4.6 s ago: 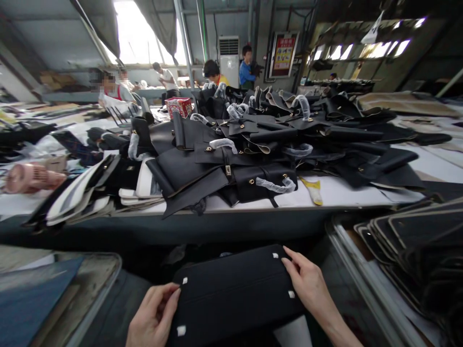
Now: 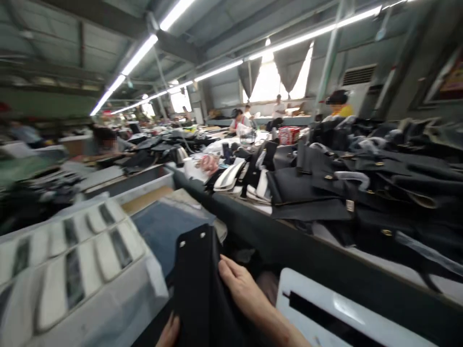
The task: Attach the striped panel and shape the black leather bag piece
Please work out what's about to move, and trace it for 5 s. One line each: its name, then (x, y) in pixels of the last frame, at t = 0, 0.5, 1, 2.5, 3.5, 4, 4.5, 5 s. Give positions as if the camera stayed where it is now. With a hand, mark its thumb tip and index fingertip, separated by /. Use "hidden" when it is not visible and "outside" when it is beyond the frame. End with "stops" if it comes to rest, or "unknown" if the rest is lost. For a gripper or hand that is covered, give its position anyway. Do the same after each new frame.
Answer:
black leather bag piece with metal feet: (199, 289) (200, 279) (224, 297) (233, 311) (241, 315) (236, 309) (227, 305) (230, 316)
right hand: (218, 263)/(218, 253) (213, 260)/(217, 241) (241, 261)/(243, 276) (252, 270)/(252, 286) (256, 270)/(257, 269) (253, 275)/(251, 274) (250, 266)/(246, 264) (248, 263)/(244, 265)

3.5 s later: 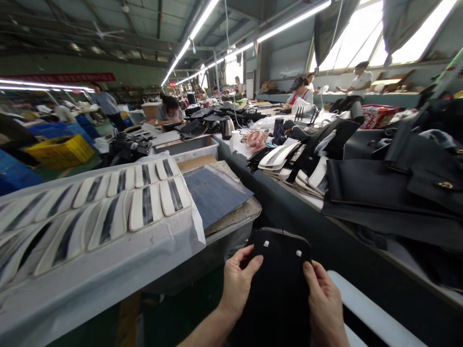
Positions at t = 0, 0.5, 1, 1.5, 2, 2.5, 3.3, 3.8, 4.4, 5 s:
black leather bag piece with metal feet: (277, 294) (273, 286) (269, 280) (273, 292) (277, 301) (271, 298) (272, 315) (274, 310) (282, 319) (280, 303)
left hand: (261, 256)/(260, 246) (255, 247)/(254, 238) (271, 244)/(279, 234) (277, 245)/(285, 236) (284, 248)/(292, 239) (286, 232)/(294, 240) (294, 271)/(309, 258) (286, 264)/(305, 258) (290, 246)/(299, 246) (280, 269)/(289, 243)
right hand: (303, 262)/(300, 260) (299, 265)/(293, 262) (303, 256)/(293, 251) (303, 252)/(294, 252) (300, 252)/(304, 260) (293, 257)/(286, 248) (296, 281)/(289, 289) (277, 341)/outside (312, 316)/(314, 314) (304, 297)/(310, 311)

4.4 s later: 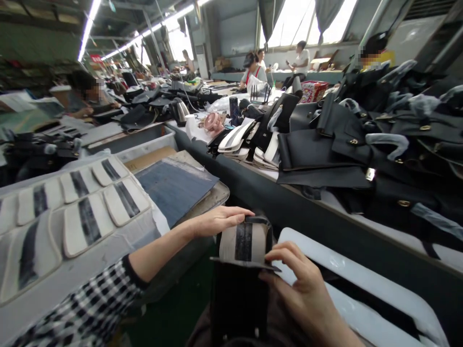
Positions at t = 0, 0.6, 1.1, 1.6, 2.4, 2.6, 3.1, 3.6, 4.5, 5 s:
black leather bag piece with metal feet: (242, 284) (241, 271) (238, 263) (235, 261) (239, 268) (236, 267) (236, 264) (233, 274) (197, 256) (188, 267)
left hand: (246, 219)/(255, 216) (236, 243)/(247, 216) (240, 228)/(241, 215) (242, 227)/(243, 215) (239, 222)/(243, 214) (237, 225)/(235, 207) (220, 223)/(223, 223) (222, 221)/(222, 226) (141, 226)/(139, 226) unknown
right hand: (266, 272)/(267, 270) (263, 257)/(268, 267) (252, 254)/(262, 249) (258, 229)/(261, 234) (267, 223)/(267, 230) (263, 227)/(268, 228) (265, 229)/(270, 229) (259, 227)/(266, 237) (249, 289)/(246, 275) (254, 264)/(256, 233)

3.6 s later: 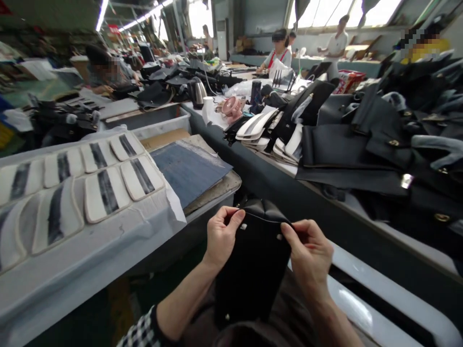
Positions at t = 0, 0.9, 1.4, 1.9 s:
black leather bag piece with metal feet: (252, 265) (214, 242) (210, 252) (224, 264)
left hand: (244, 212)/(241, 217) (163, 205)/(159, 205) unknown
right hand: (283, 223)/(288, 233) (264, 281)/(259, 267) (280, 260)/(278, 228) (256, 243)/(255, 230)

